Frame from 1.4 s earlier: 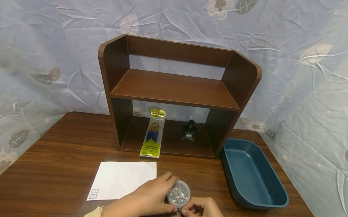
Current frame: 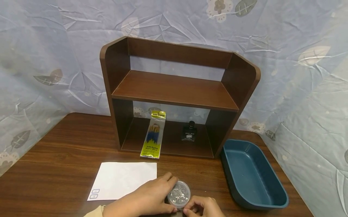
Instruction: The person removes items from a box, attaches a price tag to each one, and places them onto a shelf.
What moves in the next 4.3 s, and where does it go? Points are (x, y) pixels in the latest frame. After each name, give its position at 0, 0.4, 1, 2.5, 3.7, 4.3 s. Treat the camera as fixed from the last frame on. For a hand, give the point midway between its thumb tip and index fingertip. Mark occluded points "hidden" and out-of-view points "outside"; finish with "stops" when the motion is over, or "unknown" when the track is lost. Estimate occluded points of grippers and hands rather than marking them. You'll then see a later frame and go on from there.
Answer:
clear round plastic jar of metal pins: (178, 195) (179, 195) (179, 194) (181, 187) (182, 179) (187, 162)
left hand: (178, 196) (178, 197) (177, 196) (181, 189) (180, 178) (183, 161)
right hand: (183, 211) (184, 211) (184, 209) (185, 190) (188, 179) (192, 164)

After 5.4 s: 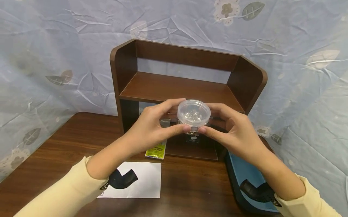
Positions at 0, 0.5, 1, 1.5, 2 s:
clear round plastic jar of metal pins: (194, 116) (194, 99) (191, 87) (186, 82) (185, 83)
left hand: (187, 116) (189, 98) (187, 85) (183, 80) (182, 80)
right hand: (199, 120) (199, 102) (195, 90) (190, 85) (188, 84)

